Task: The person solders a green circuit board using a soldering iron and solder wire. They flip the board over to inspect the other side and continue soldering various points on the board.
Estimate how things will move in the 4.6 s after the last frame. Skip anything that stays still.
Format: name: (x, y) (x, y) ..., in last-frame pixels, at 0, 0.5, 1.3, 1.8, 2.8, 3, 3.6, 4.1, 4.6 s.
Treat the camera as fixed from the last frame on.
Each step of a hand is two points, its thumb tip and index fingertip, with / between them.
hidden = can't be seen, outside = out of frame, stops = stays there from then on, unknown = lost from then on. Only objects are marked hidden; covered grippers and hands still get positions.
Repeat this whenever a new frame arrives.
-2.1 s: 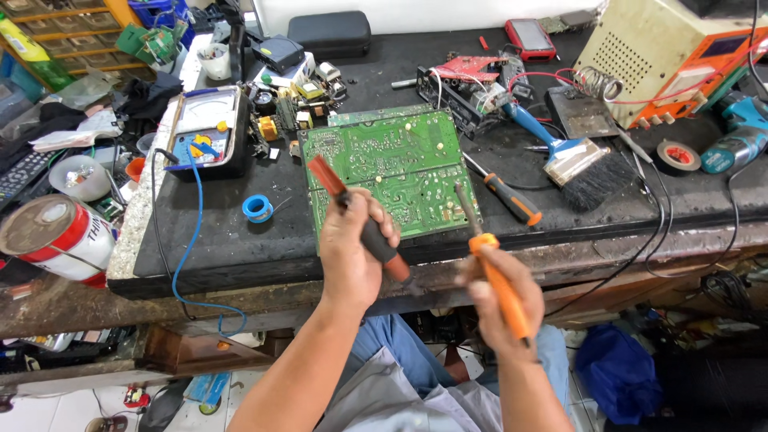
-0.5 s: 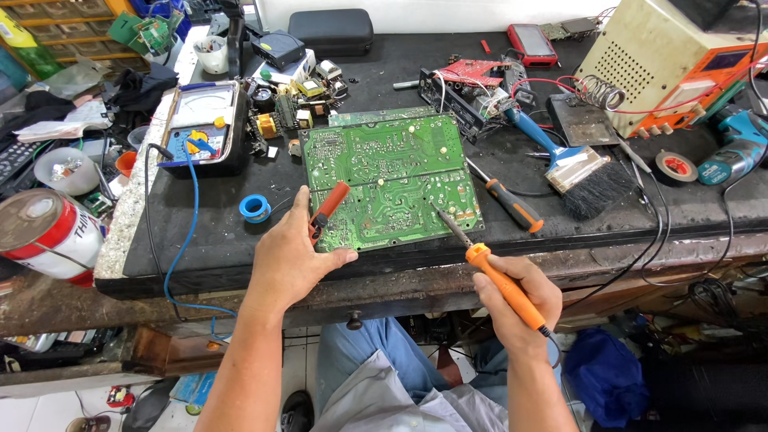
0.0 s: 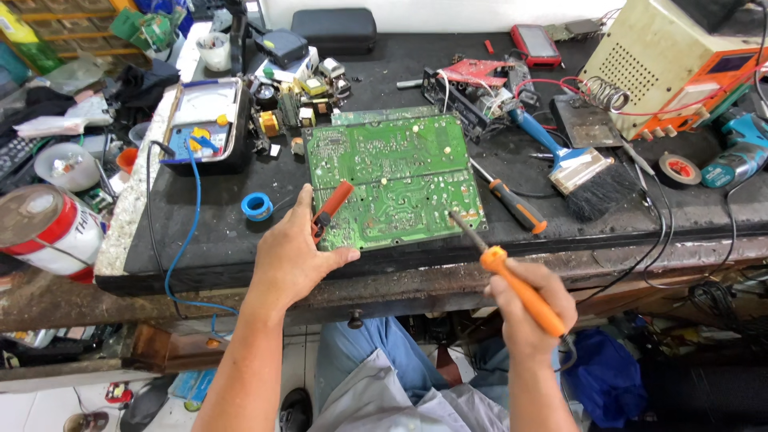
orange soldering iron: (505, 271) (495, 265) (496, 264) (496, 266) (489, 271) (489, 269) (493, 267) (492, 267) (498, 262)
right hand: (496, 280)/(511, 266) (486, 277)/(500, 259) (487, 276)/(502, 256) (487, 276)/(502, 256) (475, 283)/(490, 264) (476, 281)/(491, 262) (480, 281)/(495, 262) (478, 281)/(493, 260) (493, 269)/(504, 256)

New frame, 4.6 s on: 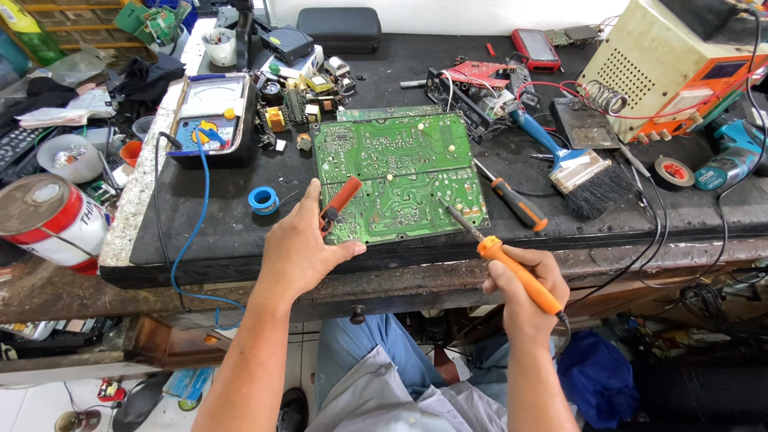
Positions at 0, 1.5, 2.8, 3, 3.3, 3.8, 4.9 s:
orange soldering iron: (502, 257) (503, 257) (463, 275) (480, 273) (492, 268) (466, 275) (482, 270)
right hand: (496, 263)/(507, 251) (501, 263)/(510, 251) (448, 282)/(464, 273) (469, 277)/(482, 264) (479, 275)/(494, 259) (446, 283)/(458, 271) (469, 280)/(479, 266)

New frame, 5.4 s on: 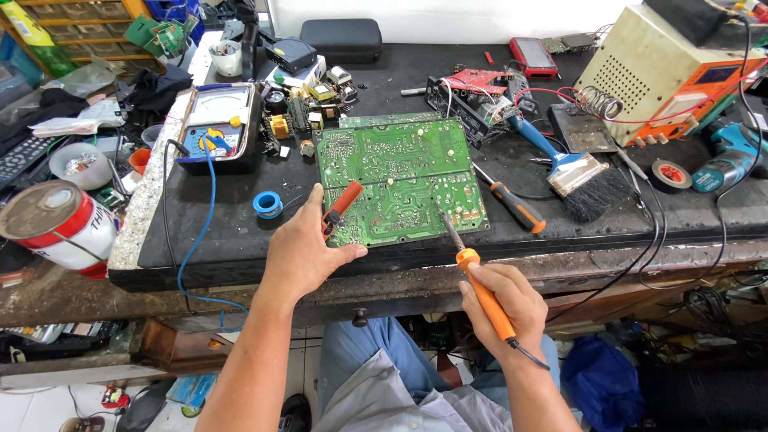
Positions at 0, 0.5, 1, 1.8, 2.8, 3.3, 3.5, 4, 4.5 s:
orange soldering iron: (475, 274) (474, 268) (473, 271) (481, 270) (478, 271) (485, 267) (486, 267) (495, 275) (576, 282)
red and black desoldering pump: (332, 217) (333, 217) (333, 216) (319, 203) (446, 119) (445, 119) (446, 119) (471, 132) (441, 197)
left hand: (364, 252)/(316, 185) (365, 251)/(317, 184) (365, 250)/(317, 183) (334, 216)/(320, 203) (465, 121)/(469, 105) (464, 118)/(468, 108) (466, 119)/(469, 109) (487, 145)/(489, 139) (468, 218)/(467, 221)
right hand: (463, 284)/(471, 270) (465, 280)/(469, 267) (462, 282)/(468, 270) (468, 282)/(476, 270) (468, 281)/(470, 267) (472, 279)/(480, 265) (474, 278)/(479, 265) (480, 283)/(488, 274) (568, 295)/(581, 274)

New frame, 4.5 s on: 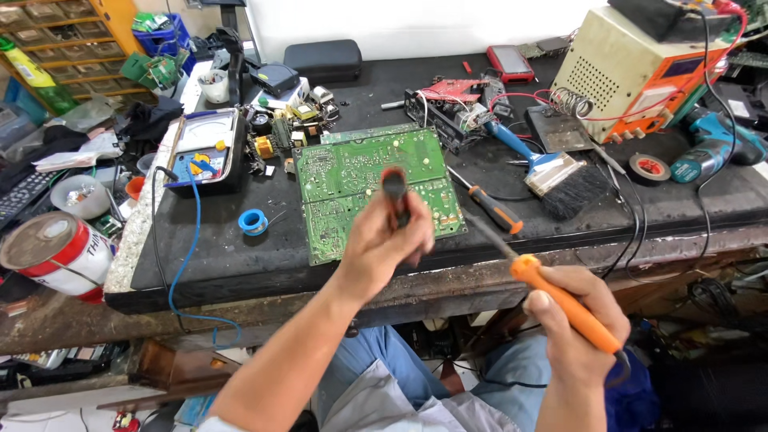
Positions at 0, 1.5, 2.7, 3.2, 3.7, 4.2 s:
orange soldering iron: (542, 282) (486, 252) (491, 246) (490, 242) (490, 243) (523, 250)
red and black desoldering pump: (397, 206) (316, 241) (290, 228) (362, 147) (396, 137) (423, 155)
left hand: (423, 225)/(425, 228) (342, 260)/(301, 214) (324, 234)/(298, 220) (378, 150)/(379, 143) (413, 145)/(416, 133) (436, 174)/(440, 161)
right hand: (535, 295)/(548, 273) (482, 249)/(487, 241) (489, 243)/(493, 234) (489, 242)/(494, 231) (486, 244)/(491, 233) (524, 247)/(527, 239)

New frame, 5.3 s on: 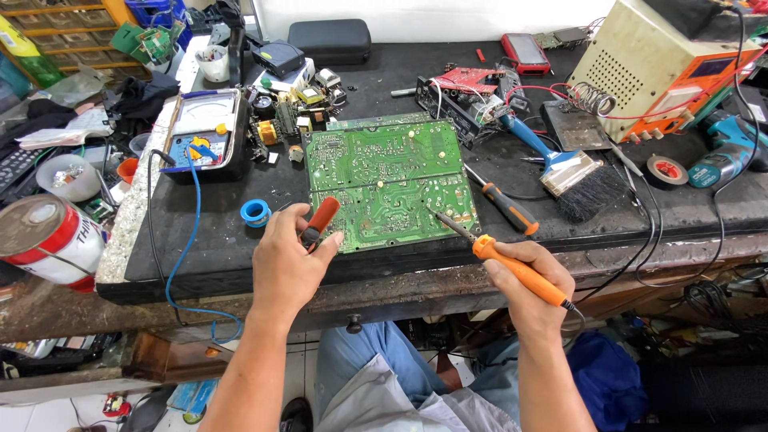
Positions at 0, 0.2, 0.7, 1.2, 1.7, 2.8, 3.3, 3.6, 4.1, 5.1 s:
orange soldering iron: (498, 257) (493, 259) (492, 259) (476, 269) (478, 265) (482, 268) (555, 233) (531, 201) (524, 184) (520, 185)
red and black desoldering pump: (314, 230) (315, 232) (316, 231) (315, 232) (336, 168) (456, 131) (386, 246) (360, 282) (316, 254) (325, 254)
left hand: (338, 238)/(305, 209) (339, 243)/(307, 208) (340, 240)/(311, 208) (338, 240)/(311, 209) (360, 181)/(362, 167) (466, 146)/(469, 133) (395, 246)/(410, 271) (359, 271)/(373, 293) (345, 258)/(302, 222) (348, 251)/(309, 219)
right hand: (488, 263)/(503, 245) (480, 267)/(491, 249) (479, 264)/(488, 249) (467, 269)/(475, 255) (461, 274)/(469, 263) (468, 271)/(474, 259) (556, 230)/(554, 224) (533, 188)/(535, 191) (522, 172)/(524, 174) (518, 175)/(520, 175)

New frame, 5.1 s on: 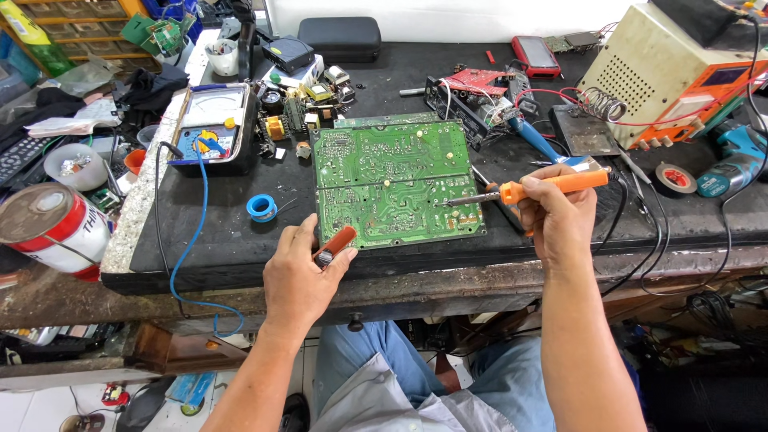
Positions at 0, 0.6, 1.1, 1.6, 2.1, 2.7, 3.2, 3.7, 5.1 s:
orange soldering iron: (527, 190) (526, 190) (523, 183) (532, 253) (510, 270) (485, 292) (482, 292) (486, 293) (478, 294)
right hand: (525, 179)/(527, 179) (525, 180)/(527, 181) (523, 178)/(521, 171) (527, 253)/(535, 242) (504, 271)/(516, 260) (471, 295)/(487, 285) (466, 298)/(480, 289) (472, 297)/(492, 284) (462, 301)/(475, 292)

